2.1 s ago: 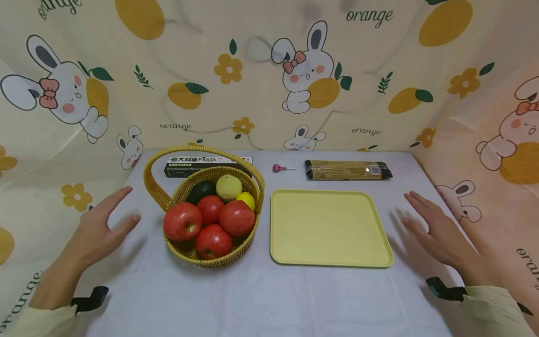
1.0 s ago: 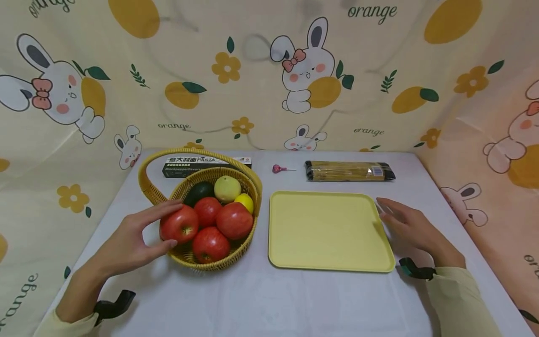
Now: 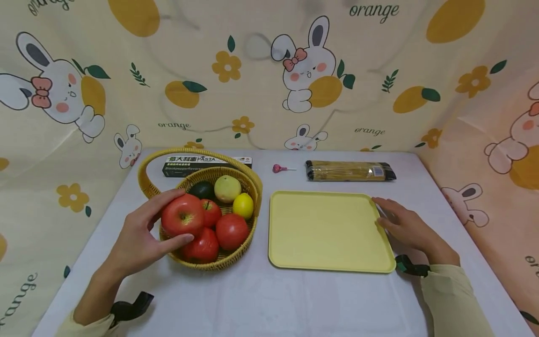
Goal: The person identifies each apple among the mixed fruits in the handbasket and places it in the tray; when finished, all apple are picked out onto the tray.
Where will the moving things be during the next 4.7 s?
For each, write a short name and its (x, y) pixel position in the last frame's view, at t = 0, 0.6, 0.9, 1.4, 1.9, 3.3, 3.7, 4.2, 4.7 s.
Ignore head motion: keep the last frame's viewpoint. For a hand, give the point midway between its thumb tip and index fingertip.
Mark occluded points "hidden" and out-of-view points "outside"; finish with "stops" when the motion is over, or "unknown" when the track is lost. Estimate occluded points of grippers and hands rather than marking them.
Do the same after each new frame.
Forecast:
red apple: (183, 216) (257, 220) (289, 223) (335, 222) (352, 213) (360, 206) stops
left hand: (197, 214) (268, 219) (301, 220) (346, 218) (362, 210) (370, 205) (348, 228) (268, 236) (196, 223)

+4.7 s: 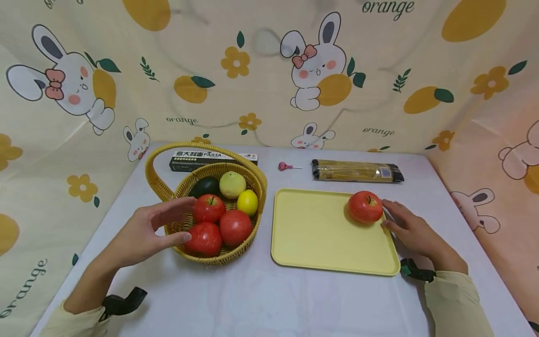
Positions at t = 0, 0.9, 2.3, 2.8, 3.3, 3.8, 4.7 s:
red apple: (209, 209) (209, 208) (204, 204) (213, 213) (273, 237) (321, 243) (356, 245)
left hand: (201, 218) (214, 206) (217, 199) (227, 208) (286, 236) (338, 241) (371, 243)

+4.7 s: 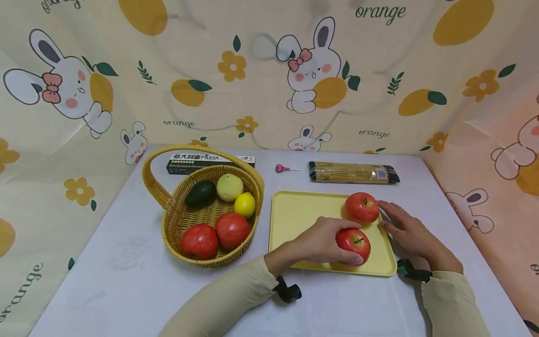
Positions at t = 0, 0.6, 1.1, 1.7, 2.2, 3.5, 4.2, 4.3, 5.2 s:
red apple: (353, 246) (373, 250) stops
red apple: (199, 242) (199, 242) (199, 242) (199, 242) (199, 242) (198, 234) (196, 226) (195, 223) (247, 233)
left hand: (367, 243) (387, 250) (380, 245) (316, 255) (219, 240) (212, 232) (208, 222) (207, 218) (258, 229)

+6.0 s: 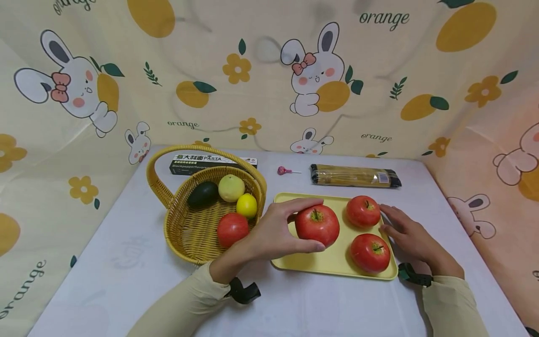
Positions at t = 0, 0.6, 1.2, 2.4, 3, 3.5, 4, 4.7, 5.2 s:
red apple: (318, 227) (335, 217) (327, 210) stops
red apple with pale streaks: (232, 230) (232, 230) (232, 230) (232, 230) (232, 230) (232, 230) (234, 231) (233, 217) (275, 228)
left hand: (329, 223) (347, 213) (338, 206) (323, 215) (229, 221) (240, 225) (243, 228) (244, 216) (285, 225)

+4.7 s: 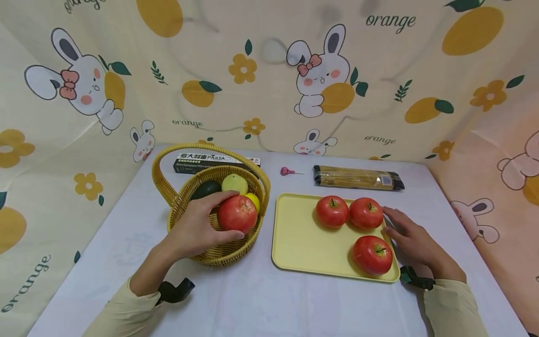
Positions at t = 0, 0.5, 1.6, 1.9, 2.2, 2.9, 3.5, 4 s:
red apple with pale streaks: (237, 215) (280, 226) (327, 242) (328, 245) (328, 244) (334, 246) stops
left hand: (247, 216) (288, 225) (338, 241) (339, 243) (338, 243) (338, 244) (268, 222) (109, 120)
right hand: (384, 219) (384, 219) (385, 218) (384, 219) (385, 219) (385, 218) (401, 210) (486, 150)

